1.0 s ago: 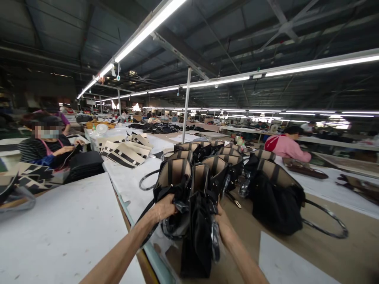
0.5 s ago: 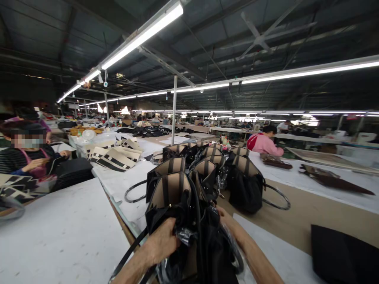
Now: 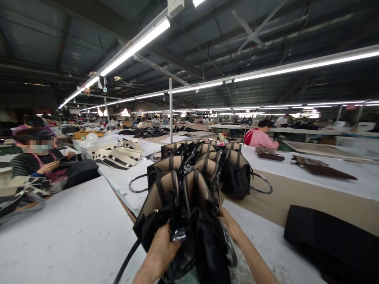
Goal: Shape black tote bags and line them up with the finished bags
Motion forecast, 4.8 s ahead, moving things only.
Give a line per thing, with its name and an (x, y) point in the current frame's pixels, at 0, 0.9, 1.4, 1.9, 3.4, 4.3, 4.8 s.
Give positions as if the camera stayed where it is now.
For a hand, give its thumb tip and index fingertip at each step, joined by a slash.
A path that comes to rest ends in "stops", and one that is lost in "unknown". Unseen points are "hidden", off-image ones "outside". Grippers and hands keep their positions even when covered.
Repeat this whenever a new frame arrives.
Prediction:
black tote bag with tan interior: (162, 219) (157, 225) (161, 220) (154, 228) outside outside outside
black tote bag with tan interior: (205, 229) (199, 230) (199, 230) (204, 223) (176, 229) (180, 242) (183, 221)
left hand: (181, 239)/(182, 226) (178, 240)/(179, 222) (145, 268)/(140, 244) (134, 246)/(136, 240) outside outside outside
right hand: (212, 218)/(207, 211) outside/(176, 281) (175, 268)/(186, 233) (184, 255)/(191, 230) (173, 278)/(177, 242) (188, 264)/(194, 238) (195, 229)/(194, 217)

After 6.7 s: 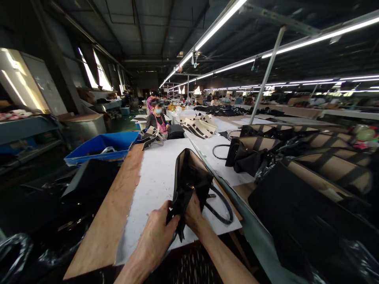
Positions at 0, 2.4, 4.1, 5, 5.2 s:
black tote bag with tan interior: (191, 183) (170, 193) (195, 205) stops
left hand: (174, 214)/(176, 213) (156, 243)/(153, 248) (183, 182)/(190, 170) (185, 182)/(183, 183) (188, 181)/(187, 177)
right hand: (182, 196)/(178, 190) (188, 222)/(184, 223) (217, 189)/(211, 180) (215, 189)/(214, 180) (215, 187)/(215, 177)

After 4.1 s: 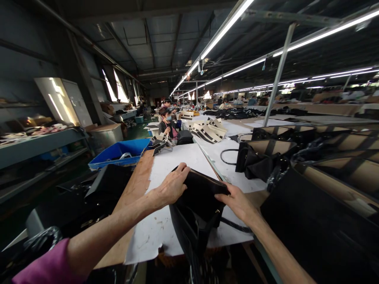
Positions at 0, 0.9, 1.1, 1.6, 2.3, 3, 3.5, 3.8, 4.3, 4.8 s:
left hand: (184, 186)/(191, 175) (186, 186)/(185, 188) (190, 185)/(190, 182) (184, 175)/(182, 179) (185, 172)/(182, 175) (185, 170)/(184, 173) (185, 169)/(184, 173) (185, 169)/(184, 172) (186, 177)/(185, 165) (175, 174)/(182, 164)
right hand: (218, 194)/(213, 186) (216, 195)/(216, 185) (217, 193)/(217, 182) (214, 188)/(213, 182) (211, 184)/(211, 181) (212, 179)/(210, 182) (205, 175)/(208, 181) (201, 173)/(204, 178) (194, 169)/(196, 172) (194, 169)/(197, 173)

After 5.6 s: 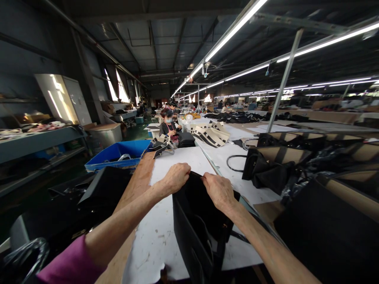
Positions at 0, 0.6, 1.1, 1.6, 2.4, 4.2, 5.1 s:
black tote bag with tan interior: (201, 222) (201, 223) (199, 222) (199, 218) (201, 222) (221, 216) (210, 217)
left hand: (185, 176)/(188, 177) (184, 174)/(188, 174) (186, 174)/(192, 175) (189, 173)/(193, 174) (188, 173)/(191, 175) (185, 212)/(183, 199) (187, 205)/(187, 196)
right hand: (204, 178)/(207, 182) (203, 179)/(206, 183) (198, 175)/(200, 179) (205, 181)/(207, 184) (236, 194)/(243, 209) (258, 190)/(255, 190) (214, 199)/(207, 196)

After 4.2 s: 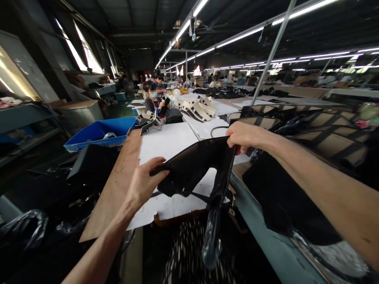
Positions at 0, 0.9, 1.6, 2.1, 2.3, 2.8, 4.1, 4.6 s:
black tote bag with tan interior: (200, 170) (191, 172) (191, 173) (192, 174) (192, 174) (192, 174) (197, 178) (188, 179)
left hand: (170, 170)/(169, 161) (172, 165)/(172, 160) (170, 158)/(173, 157) (173, 161)/(175, 159) (173, 160)/(175, 160) (173, 161)/(175, 162) (198, 155)/(204, 155) (192, 157)/(190, 160)
right hand: (231, 148)/(229, 149) (195, 159)/(190, 157) (200, 152)/(204, 158) (205, 151)/(201, 146) (205, 150)/(204, 154) (204, 149)/(201, 150) (238, 161)/(225, 154) (225, 155)/(216, 156)

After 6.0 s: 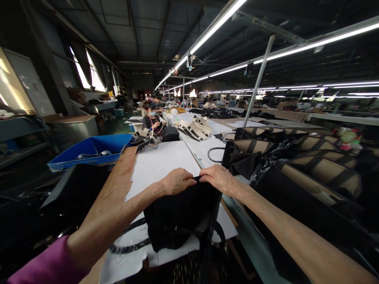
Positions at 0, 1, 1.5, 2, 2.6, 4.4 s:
black tote bag with tan interior: (182, 215) (192, 212) (193, 214) (195, 212) (192, 214) (185, 204)
left hand: (196, 181)/(190, 188) (202, 180)/(199, 182) (211, 182)/(205, 179) (190, 186)/(187, 186) (156, 204)/(163, 205) (149, 183)/(154, 180)
right hand: (201, 179)/(200, 181) (222, 180)/(223, 185) (220, 179)/(220, 183) (220, 178)/(227, 186) (218, 178)/(220, 179) (204, 225)/(208, 235)

